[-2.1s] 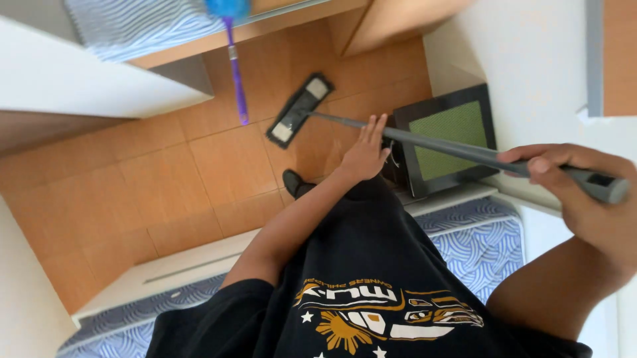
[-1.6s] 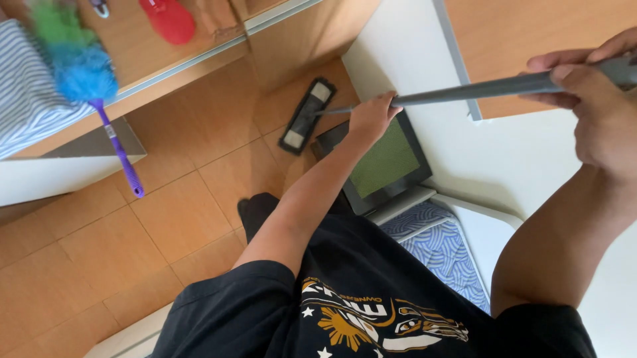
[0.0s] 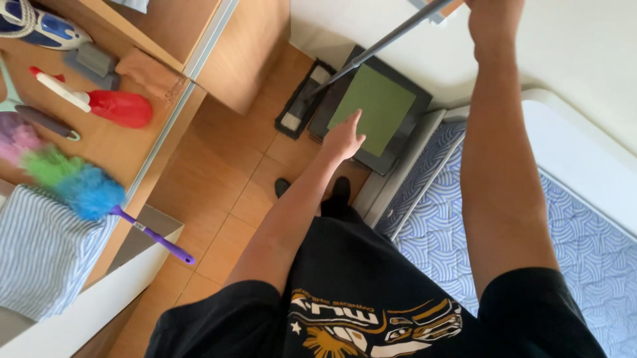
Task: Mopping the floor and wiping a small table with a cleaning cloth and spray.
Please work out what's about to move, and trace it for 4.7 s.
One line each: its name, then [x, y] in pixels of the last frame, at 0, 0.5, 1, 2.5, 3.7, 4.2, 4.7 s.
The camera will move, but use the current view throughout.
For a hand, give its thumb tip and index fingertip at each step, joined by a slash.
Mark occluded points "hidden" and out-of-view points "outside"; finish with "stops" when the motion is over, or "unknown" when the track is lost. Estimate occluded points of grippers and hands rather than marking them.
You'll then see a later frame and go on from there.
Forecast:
flat mop with grey handle: hidden [311, 99] outside [302, 94] [295, 94] stops
red spray bottle with white trigger: [105, 103] [105, 103] [105, 103] [105, 103] [105, 103] [105, 103] [92, 104]
wooden cabinet door with metal trim: [448, 9] [448, 9] [448, 9] outside outside [150, 23] [150, 23]
left hand: [363, 137]/[357, 110] [350, 136]/[341, 117] outside outside outside [209, 179]/[191, 170] [106, 108]/[24, 85]

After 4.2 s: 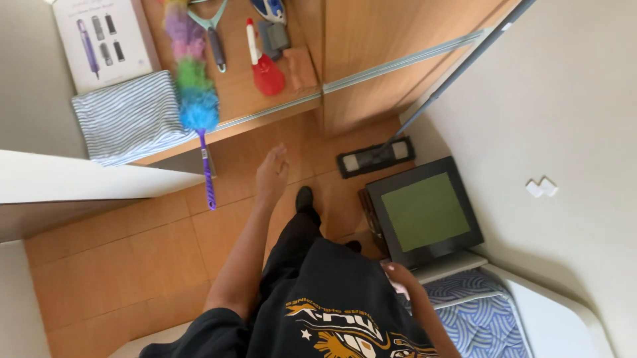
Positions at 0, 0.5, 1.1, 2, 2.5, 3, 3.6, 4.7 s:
red spray bottle with white trigger: [264, 68] [262, 59] [265, 89] [301, 143] [312, 172] [362, 221] [397, 245] [379, 242]
left hand: [286, 161]/[280, 145] [268, 67]/[242, 21] [272, 97]/[266, 61] [307, 154]/[316, 119] [318, 183]/[335, 155] [368, 232]/[391, 206] [402, 260]/[430, 244] [381, 224]/[396, 219]
right hand: [382, 265]/[381, 267] [283, 101]/[296, 89] [254, 68]/[267, 58] [313, 117]/[307, 116] [334, 158]/[324, 150] [399, 224]/[391, 213] [434, 254]/[432, 252] [393, 236]/[407, 247]

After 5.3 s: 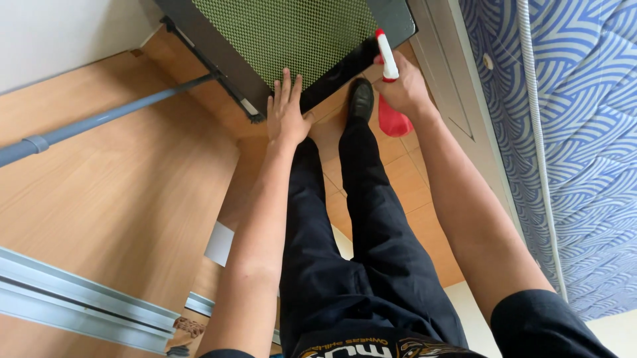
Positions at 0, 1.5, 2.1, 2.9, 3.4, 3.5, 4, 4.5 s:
red spray bottle with white trigger: [391, 89] [382, 107] [380, 72] [330, 130] [285, 104] [274, 165] outside outside
peach cleaning cloth: [189, 326] [189, 326] [189, 326] [189, 326] [189, 326] [189, 326] [189, 326] [179, 337]
left hand: [311, 115]/[298, 74] [354, 60]/[370, 67] [331, 93]/[334, 91] [320, 159]/[322, 151] [304, 187]/[295, 175] [309, 208]/[271, 196] [283, 335]/[255, 339] [233, 351]/outside
right hand: [378, 84]/[381, 61] [372, 107]/[375, 67] [367, 57]/[369, 34] [315, 129]/[309, 115] [261, 90]/[260, 76] [261, 168]/[246, 145] outside [205, 325]/[184, 338]

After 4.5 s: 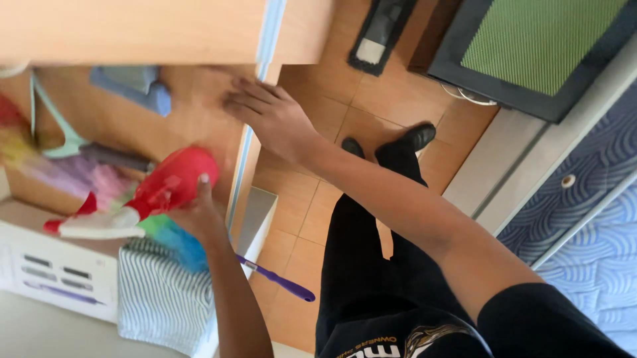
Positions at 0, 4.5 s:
left hand: [205, 176]/[155, 180] [498, 44]/outside

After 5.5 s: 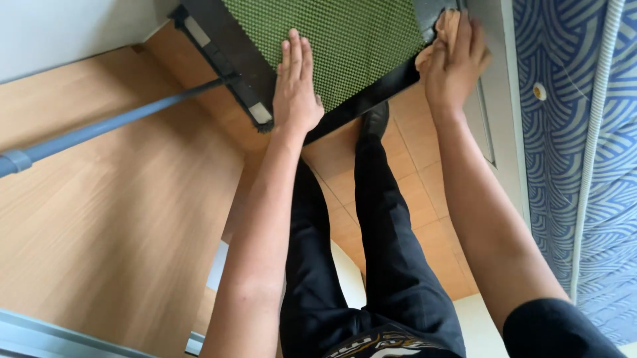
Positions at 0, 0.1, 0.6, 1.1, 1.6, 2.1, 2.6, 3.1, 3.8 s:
peach cleaning cloth: [441, 38] [438, 43] [440, 56] [289, 144] [273, 68] [290, 145] [291, 139] [291, 134] [422, 62]
left hand: [303, 91]/[303, 38] [310, 94]/[303, 40] [311, 95]/[302, 39] [249, 74]/[243, 46] [294, 184]/[290, 172] [272, 171]/[269, 159] [260, 149]/[257, 133] [263, 139]/[256, 123] [327, 98]/[308, 73]
right hand: [439, 50]/[455, 28] [441, 46]/[462, 14] [446, 67]/[463, 42] [290, 153]/[287, 133] [267, 90]/[255, 70] [295, 160]/[285, 135] unknown

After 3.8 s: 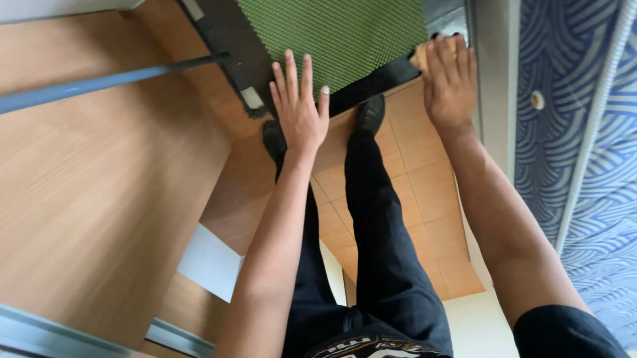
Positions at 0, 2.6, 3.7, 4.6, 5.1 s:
peach cleaning cloth: [426, 55] outside hidden [316, 152] [351, 107]
left hand: [323, 84]/[305, 54] [358, 84]/[328, 11] [251, 148]/[233, 128] [301, 149]/[309, 130] [329, 98]/[337, 100]
right hand: [424, 75]/[424, 48] outside unknown

